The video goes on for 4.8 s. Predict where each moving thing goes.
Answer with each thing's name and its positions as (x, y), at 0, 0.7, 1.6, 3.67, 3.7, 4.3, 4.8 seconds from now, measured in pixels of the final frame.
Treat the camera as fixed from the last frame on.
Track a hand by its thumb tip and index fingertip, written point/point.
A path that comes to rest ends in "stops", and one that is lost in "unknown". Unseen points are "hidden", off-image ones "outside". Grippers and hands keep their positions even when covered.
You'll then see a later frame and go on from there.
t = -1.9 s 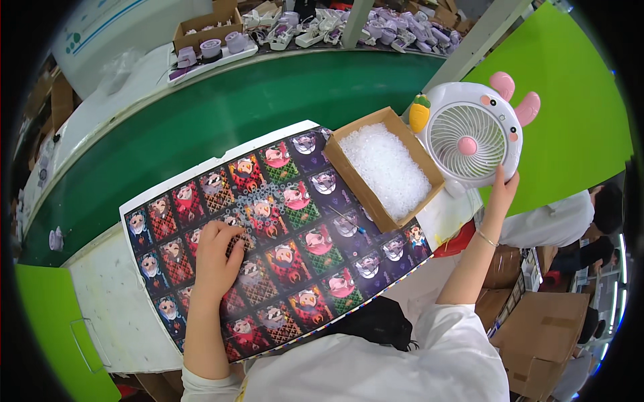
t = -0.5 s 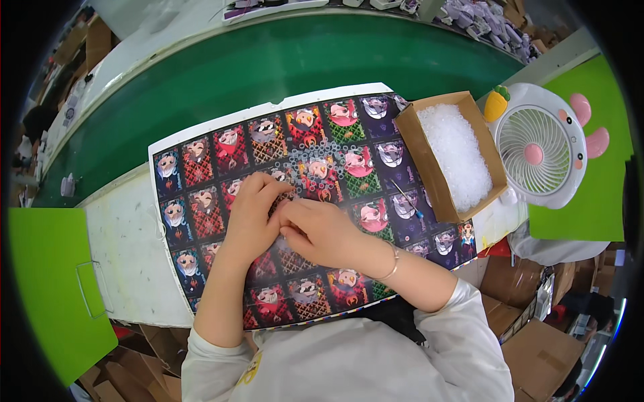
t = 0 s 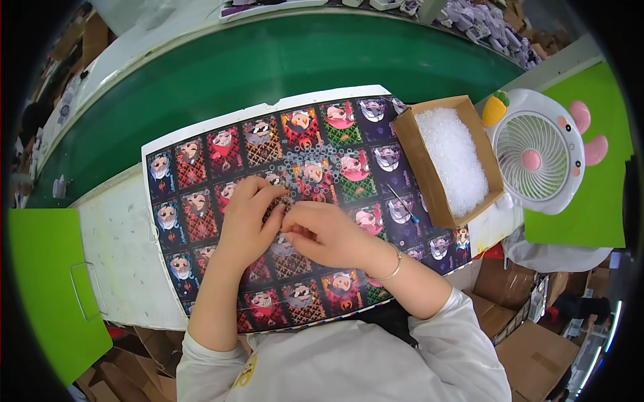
right hand: (290, 237)/(290, 230) (293, 237)/(290, 232) (293, 236)/(291, 231) (282, 134)/(278, 131) (285, 138)/(280, 134) (311, 171)/(302, 160) (348, 196)/(345, 194)

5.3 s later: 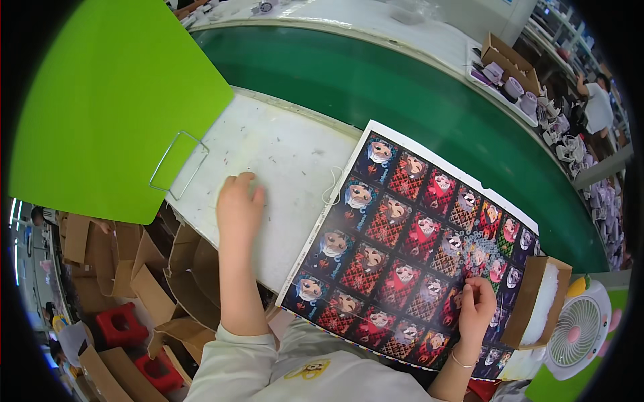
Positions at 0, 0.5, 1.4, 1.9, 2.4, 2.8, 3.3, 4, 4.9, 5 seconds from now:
left hand: (255, 191)/(250, 181) (262, 188)/(259, 182) (288, 160)/(288, 155) (449, 279)/(449, 274) (442, 287)/(443, 290) (433, 268)/(436, 263) (435, 258)/(446, 235) unknown
right hand: (466, 288)/(467, 285) (464, 289)/(464, 287) (457, 292)/(460, 289) (454, 293)/(464, 281) (449, 296)/(456, 289) (453, 293)/(461, 289) (447, 289)/(452, 288) (447, 283)/(452, 281) (443, 286)/(448, 287) (445, 287)/(449, 287)

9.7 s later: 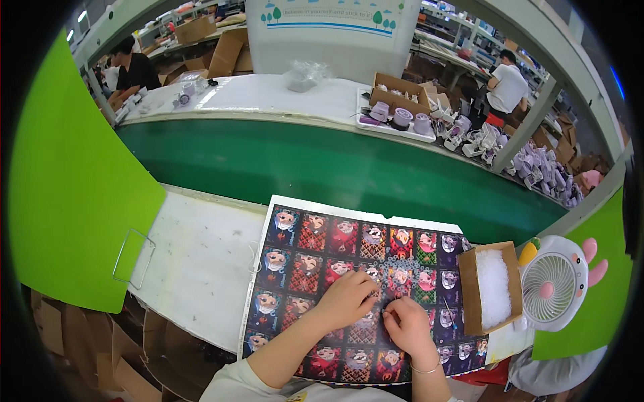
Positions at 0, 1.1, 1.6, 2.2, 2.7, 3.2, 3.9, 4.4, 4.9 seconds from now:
left hand: (373, 300)/(376, 292) (370, 303)/(373, 291) (370, 303)/(374, 291) (369, 303)/(373, 292) (357, 295)/(361, 294) (361, 319)/(364, 320) (377, 330)/(377, 327) (375, 322)/(373, 316) (372, 315)/(373, 312)
right hand: (386, 316)/(390, 315) (383, 318)/(387, 316) (383, 318)/(387, 317) (384, 319)/(387, 316) (404, 316)/(401, 306) (406, 324)/(401, 331) (386, 324)/(385, 313) (393, 323)/(390, 319) unknown

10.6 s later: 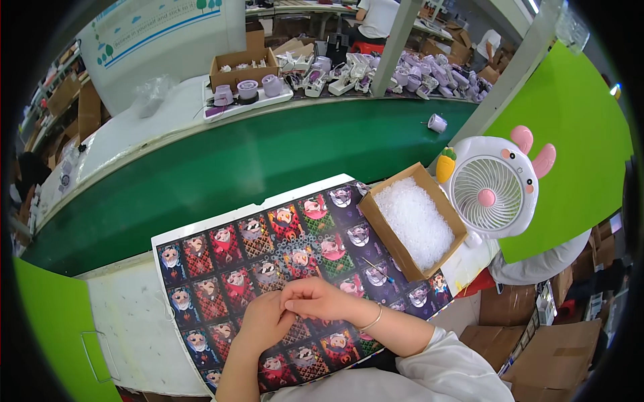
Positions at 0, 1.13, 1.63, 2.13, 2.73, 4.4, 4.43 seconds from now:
small lilac plastic housing with wires: (437, 124) (437, 124) (437, 124) (410, 125) (393, 126) (285, 336) (287, 337)
left hand: (290, 311)/(292, 306) (241, 313)/(247, 304) unknown
right hand: (285, 307)/(285, 311) (282, 306)/(275, 303) (285, 299)/(280, 297) (400, 107)/(398, 108) (391, 121)/(400, 114) (320, 300)/(315, 293) (321, 294)/(318, 287)

